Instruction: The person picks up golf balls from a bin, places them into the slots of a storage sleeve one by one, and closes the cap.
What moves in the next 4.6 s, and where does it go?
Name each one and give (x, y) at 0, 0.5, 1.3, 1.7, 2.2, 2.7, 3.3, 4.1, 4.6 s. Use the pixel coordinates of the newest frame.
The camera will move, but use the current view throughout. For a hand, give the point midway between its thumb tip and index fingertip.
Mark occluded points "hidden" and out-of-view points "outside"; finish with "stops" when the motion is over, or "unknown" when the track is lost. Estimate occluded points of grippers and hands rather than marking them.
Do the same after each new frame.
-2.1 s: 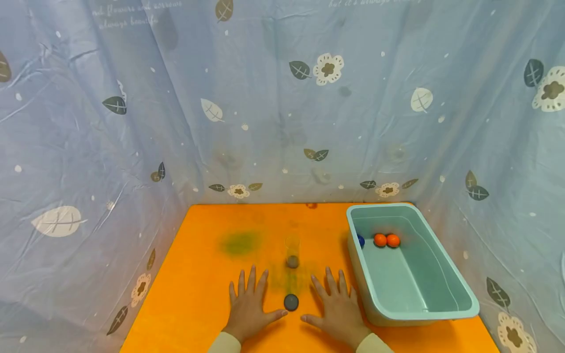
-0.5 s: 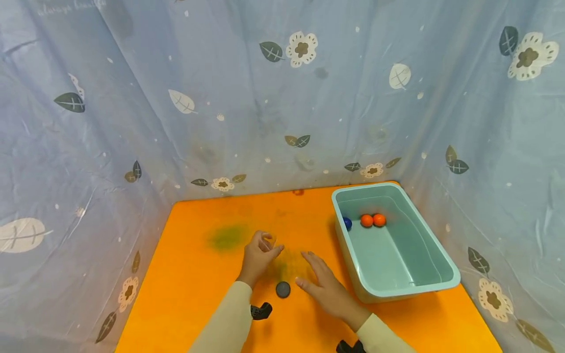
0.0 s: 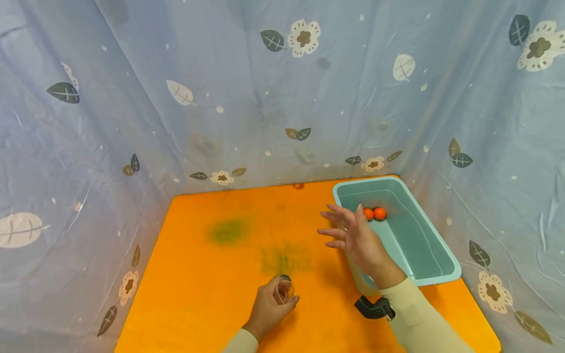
blue golf ball: (348, 219) (348, 219) (348, 219) (347, 216) (346, 212) (345, 209) (350, 203) (303, 267) (294, 289)
right hand: (343, 206) (370, 180) (363, 197) (352, 202) (346, 202) (344, 203) (351, 197) (301, 268) (289, 291)

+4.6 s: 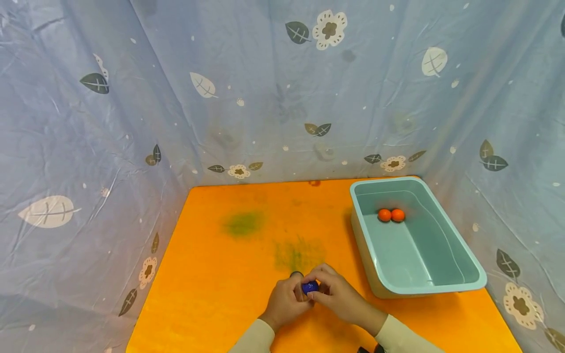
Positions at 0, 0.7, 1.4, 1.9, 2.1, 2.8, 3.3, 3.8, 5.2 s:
orange golf ball: (384, 215) (384, 215) (384, 215) (384, 215) (384, 215) (384, 215) (384, 215) (382, 211) (355, 211)
right hand: (305, 290) (308, 288) (321, 244) (370, 201) (391, 186) (413, 186) (412, 191) (400, 194) (366, 200)

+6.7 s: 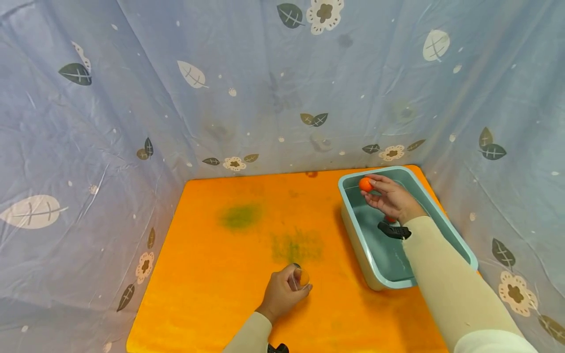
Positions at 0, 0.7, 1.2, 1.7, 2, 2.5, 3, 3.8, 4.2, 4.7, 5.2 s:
orange golf ball: (365, 184) (342, 200) (312, 240) (301, 272) (302, 275) (295, 283) stops
right hand: (370, 178) (344, 196) (310, 240) (298, 276) (298, 279) (298, 277) (299, 262) (349, 190) (378, 177) (410, 177) (414, 184)

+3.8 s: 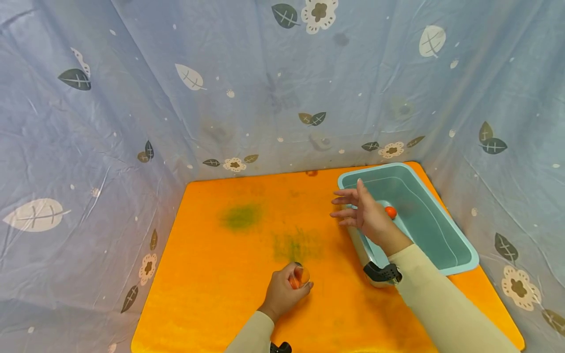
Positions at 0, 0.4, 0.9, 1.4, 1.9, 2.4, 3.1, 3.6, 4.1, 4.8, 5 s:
orange golf ball: (390, 213) (390, 213) (390, 213) (390, 213) (390, 213) (390, 213) (377, 204) (379, 204) (374, 196) (378, 186) (376, 182)
right hand: (347, 188) (376, 174) (408, 174) (413, 181) (413, 190) (411, 190) (385, 192) (388, 200) (382, 191) (384, 178) (383, 173)

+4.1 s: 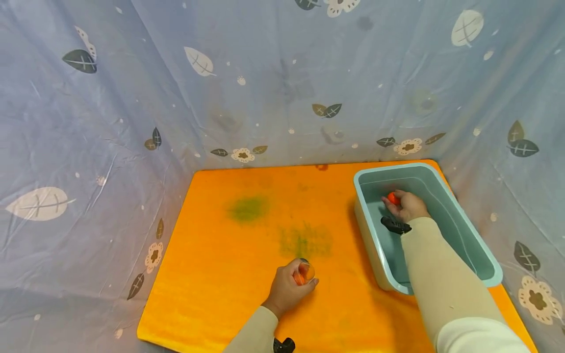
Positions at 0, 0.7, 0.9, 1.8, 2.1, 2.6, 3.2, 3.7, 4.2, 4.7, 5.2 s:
clear plastic storage sleeve: (304, 275) (304, 277) (304, 276) (305, 276) (306, 276) (305, 276) (304, 277) (303, 278) (288, 285) (283, 290) (283, 290)
orange golf ball: (393, 198) (397, 187) (396, 183) (355, 194) (332, 214) (311, 252) (305, 275) (305, 276) (289, 282) (283, 288) (283, 287)
left hand: (315, 279) (315, 281) (316, 281) (316, 280) (317, 280) (318, 278) (316, 272) (318, 279) (304, 284) (299, 287) (299, 288)
right hand: (397, 190) (401, 177) (400, 172) (356, 186) (331, 210) (307, 253) (305, 271) (310, 265) (315, 259) (299, 264) (298, 272)

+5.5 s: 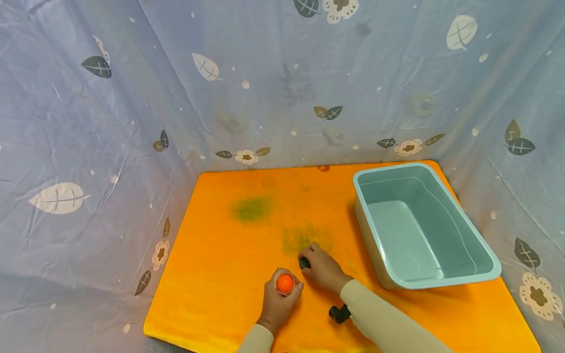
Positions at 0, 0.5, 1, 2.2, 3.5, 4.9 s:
clear plastic storage sleeve: (285, 286) (288, 282) (301, 277) (303, 279) (307, 248) (310, 250)
black round cap: (305, 263) (322, 247) (305, 261) (310, 273) (309, 239) (310, 238)
orange golf ball: (285, 283) (288, 279) (302, 274) (301, 277) (307, 249) (310, 250)
left hand: (301, 284) (304, 281) (313, 278) (314, 281) (324, 246) (311, 240)
right hand: (302, 267) (317, 249) (302, 263) (307, 282) (337, 268) (314, 238)

